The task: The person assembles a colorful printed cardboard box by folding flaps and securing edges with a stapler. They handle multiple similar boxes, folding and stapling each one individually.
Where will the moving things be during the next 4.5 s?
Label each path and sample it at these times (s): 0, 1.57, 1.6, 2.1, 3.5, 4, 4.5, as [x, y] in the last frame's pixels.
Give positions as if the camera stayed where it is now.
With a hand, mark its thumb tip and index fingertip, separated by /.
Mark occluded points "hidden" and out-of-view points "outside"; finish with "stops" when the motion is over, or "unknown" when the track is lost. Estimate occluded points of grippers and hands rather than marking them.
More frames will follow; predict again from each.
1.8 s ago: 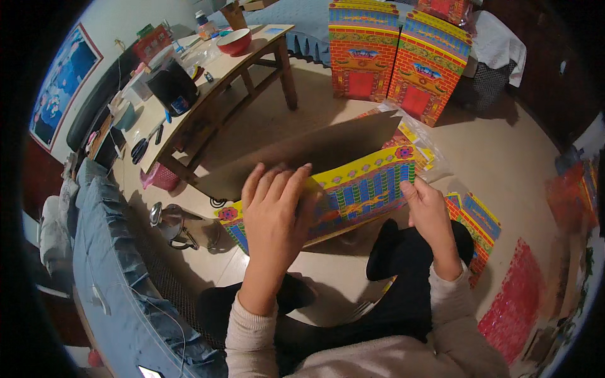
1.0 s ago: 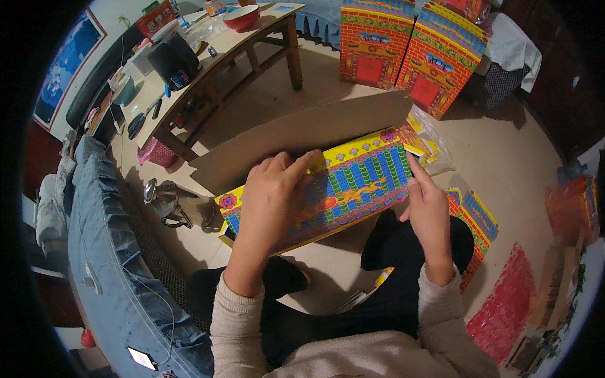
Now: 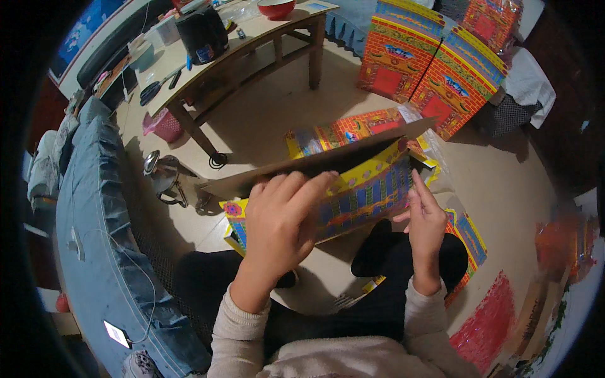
colorful printed cardboard box: [329, 194] [325, 170] [325, 169] [323, 167] stops
left hand: [306, 208]/[329, 177] [315, 234]/[322, 198] [322, 236]/[330, 201] [305, 228]/[316, 200] [292, 226]/[301, 210] [279, 231]/[289, 216] [277, 238]/[289, 223]
right hand: [411, 192]/[413, 173] [361, 218]/[362, 178] [361, 218]/[361, 179] [375, 210]/[372, 178] [375, 211]/[371, 194] [399, 205]/[392, 189] [408, 203]/[406, 190]

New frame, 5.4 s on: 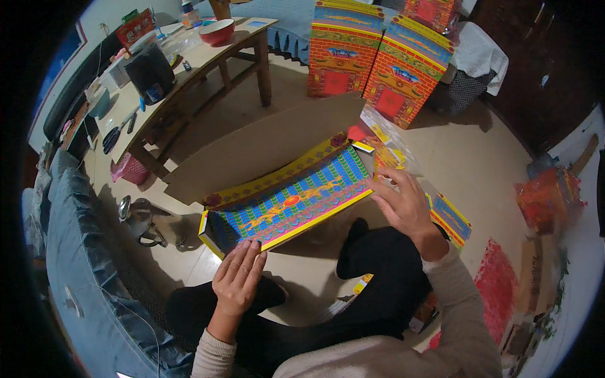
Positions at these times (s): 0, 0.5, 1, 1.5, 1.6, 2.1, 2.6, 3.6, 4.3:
colorful printed cardboard box: [284, 181] [277, 185] [280, 182] [277, 180] [277, 180] [283, 186] [289, 205] [206, 220] [265, 192]
left hand: [257, 264]/[262, 252] [262, 268]/[264, 260] [250, 262]/[256, 254] [221, 240]/[198, 220] [218, 238]/[197, 217] [205, 235]/[192, 213] [205, 246]/[210, 226] [150, 349]/[128, 327] [232, 186]/[229, 168]
right hand: [378, 198]/[371, 183] [329, 151]/[337, 138] [349, 151]/[354, 135] [345, 149]/[351, 136] [345, 147]/[351, 134] [364, 152]/[360, 144] [383, 175]/[380, 157] [247, 121]/[233, 119] [274, 111]/[257, 114]

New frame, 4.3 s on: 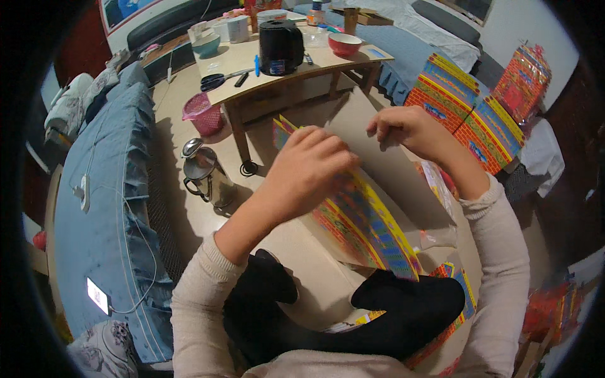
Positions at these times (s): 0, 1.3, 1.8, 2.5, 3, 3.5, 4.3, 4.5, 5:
colorful printed cardboard box: [364, 198] [334, 186] [362, 178] [322, 190] [328, 200] [328, 197] [292, 213] stops
left hand: [342, 182]/[354, 167] [396, 218]/[399, 209] [391, 216]/[399, 211] [399, 230]/[404, 225] [271, 194]/[223, 177] [252, 180]/[257, 176] [265, 183]/[265, 172] [271, 185]/[269, 172] [275, 193]/[272, 187]
right hand: [393, 140]/[383, 137] [405, 221]/[404, 218] [392, 220]/[404, 209] [386, 234]/[393, 227] [405, 230]/[410, 231] [431, 219]/[442, 204] [273, 184]/[279, 172] [271, 183]/[277, 173] [258, 182]/[268, 169]

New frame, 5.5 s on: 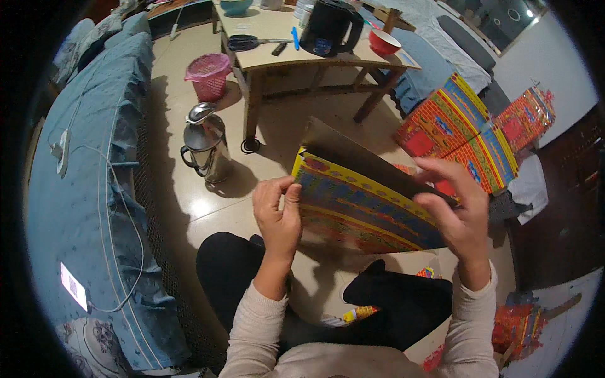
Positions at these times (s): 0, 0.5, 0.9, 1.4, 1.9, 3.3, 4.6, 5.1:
colorful printed cardboard box: [364, 200] [370, 217] [372, 216] [376, 211] [374, 216] [371, 225] [369, 200] [369, 201]
left hand: [298, 184]/[293, 183] [289, 187]/[292, 192] [279, 191]/[280, 193] [281, 194]/[272, 201] [274, 198]/[266, 209] [271, 209]/[271, 210] [285, 202]/[275, 190] [279, 207]/[272, 195]
right hand: [412, 202]/[420, 160] [420, 265]/[421, 236] [421, 245]/[420, 231] [425, 236]/[448, 222] [434, 245]/[446, 236] [434, 259]/[445, 250] [401, 239]/[421, 222] [388, 213]/[402, 183]

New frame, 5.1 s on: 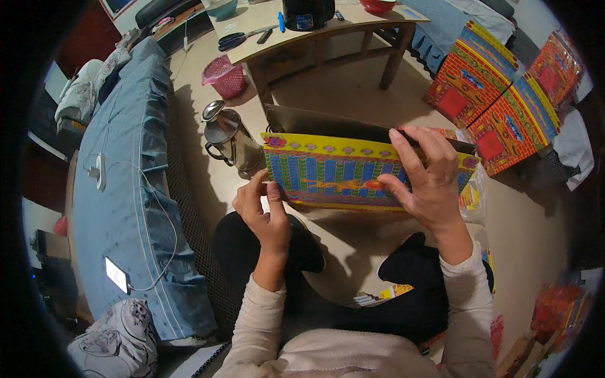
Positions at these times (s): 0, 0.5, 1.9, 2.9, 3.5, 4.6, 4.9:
colorful printed cardboard box: [359, 165] [350, 152] [365, 162] [381, 168] [372, 170] stops
left hand: [272, 183]/[265, 173] [268, 188]/[257, 175] [297, 192]/[270, 167] [342, 163]/[325, 147] [336, 162]/[321, 146] [345, 163]/[343, 138] [353, 233]/[367, 180]
right hand: [383, 177]/[386, 139] [372, 199]/[363, 159] [351, 151]/[360, 142] [421, 126]/[434, 162] [423, 174]/[421, 139] [393, 226]/[391, 174] [396, 226]/[393, 176]

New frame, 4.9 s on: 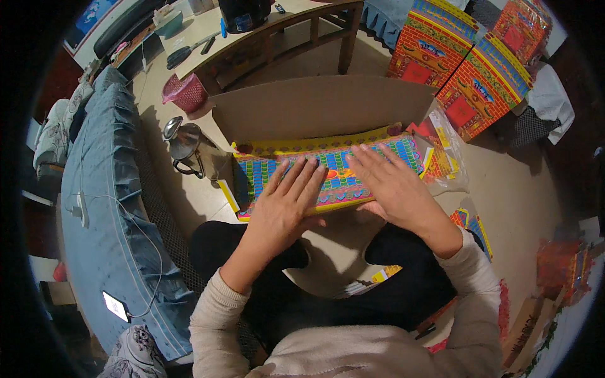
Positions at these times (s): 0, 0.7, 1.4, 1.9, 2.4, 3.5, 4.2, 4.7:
colorful printed cardboard box: [326, 156] [323, 162] [323, 160] [324, 157] [314, 150] [310, 189] [340, 185] [342, 169]
left hand: [321, 223]/[322, 168] [318, 221]/[316, 183] [280, 222]/[293, 194] [236, 166]/[200, 131] [233, 155]/[231, 125] [213, 161]/[224, 140] [304, 200]/[285, 163] [326, 175]/[335, 157]
right hand: [365, 209]/[350, 159] [359, 215]/[346, 176] [373, 213]/[360, 182] [367, 207]/[365, 176] [291, 171]/[294, 148] [324, 196]/[310, 176] [360, 189]/[365, 174] [375, 199]/[377, 179]

